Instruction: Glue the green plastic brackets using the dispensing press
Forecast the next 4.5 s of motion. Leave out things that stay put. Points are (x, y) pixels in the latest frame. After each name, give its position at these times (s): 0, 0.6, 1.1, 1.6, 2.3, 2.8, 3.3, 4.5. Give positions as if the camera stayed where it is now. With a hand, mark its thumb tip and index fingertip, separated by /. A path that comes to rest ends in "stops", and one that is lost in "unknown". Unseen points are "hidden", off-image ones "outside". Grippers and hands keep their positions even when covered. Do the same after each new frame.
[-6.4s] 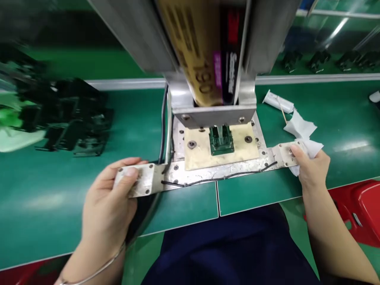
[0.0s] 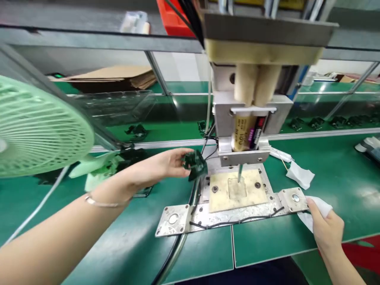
green plastic bracket: (195, 164) (239, 186) stops
white wiping tissue: (316, 211) (316, 210) (306, 199) (310, 200) (309, 200) (305, 199) (307, 198) (312, 198)
left hand: (195, 174)/(198, 154) (238, 193)/(234, 176) (208, 190)/(200, 170) (181, 204)/(181, 200) (180, 206)/(179, 202) (182, 205)/(179, 201) (184, 204)/(178, 200) (187, 207)/(179, 201)
right hand: (307, 200)/(307, 201) (308, 200)/(306, 199) (294, 188)/(297, 189) (295, 191)/(302, 191) (293, 191)/(302, 192) (292, 189)/(297, 188) (292, 189)/(297, 188) (294, 190)/(301, 188)

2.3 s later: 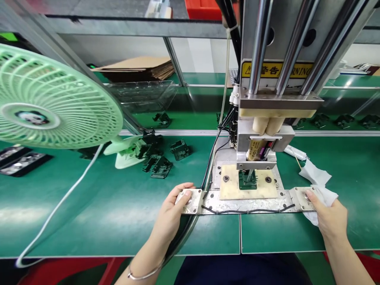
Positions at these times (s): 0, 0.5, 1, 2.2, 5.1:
left hand: (193, 189)/(191, 186) (194, 188)/(191, 185) (196, 188)/(190, 184) (198, 190)/(191, 185) (189, 151)/(192, 142)

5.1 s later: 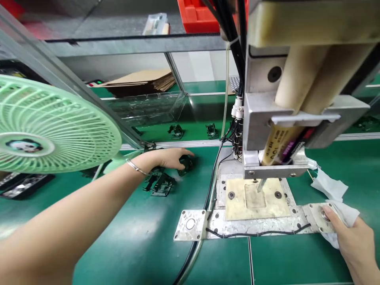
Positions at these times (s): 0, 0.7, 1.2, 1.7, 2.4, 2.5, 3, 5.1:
green plastic bracket: (186, 163) (253, 220) (257, 189) (256, 194) stops
left hand: (192, 165)/(195, 155) (261, 227)/(255, 203) (266, 199)/(254, 179) (205, 208)/(201, 198) (200, 211)/(196, 205) (200, 210)/(196, 204) (198, 210)/(195, 204) (201, 212)/(198, 205)
right hand: (322, 205)/(331, 211) (323, 202)/(324, 202) (324, 202)/(322, 201) (320, 203)/(324, 201) (321, 203)/(327, 202) (321, 203)/(327, 202) (320, 203)/(327, 201) (328, 203)/(335, 203)

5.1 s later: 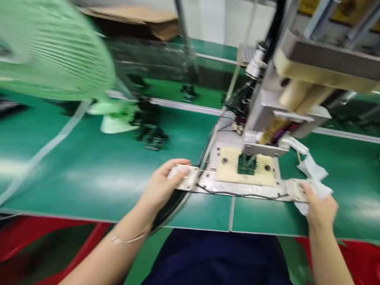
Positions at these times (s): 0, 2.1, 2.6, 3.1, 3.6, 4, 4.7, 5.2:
green plastic bracket: (247, 164) hidden (211, 100) hidden hidden hidden hidden hidden
green plastic bracket: (189, 93) hidden hidden (200, 128) (249, 163) stops
white wiping tissue: (316, 195) hidden hidden (307, 193) (306, 191) (308, 191) (314, 193) (316, 192)

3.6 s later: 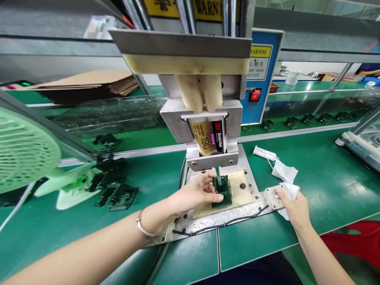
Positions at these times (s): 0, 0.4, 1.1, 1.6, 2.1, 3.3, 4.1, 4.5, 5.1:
left hand: (224, 197)/(219, 179) (223, 196)/(219, 177) (168, 217)/(163, 211) (166, 215)/(161, 211) (168, 215)/(161, 211) (167, 215)/(161, 211) (168, 216)/(160, 211) (169, 215)/(161, 211) (169, 211)/(160, 196)

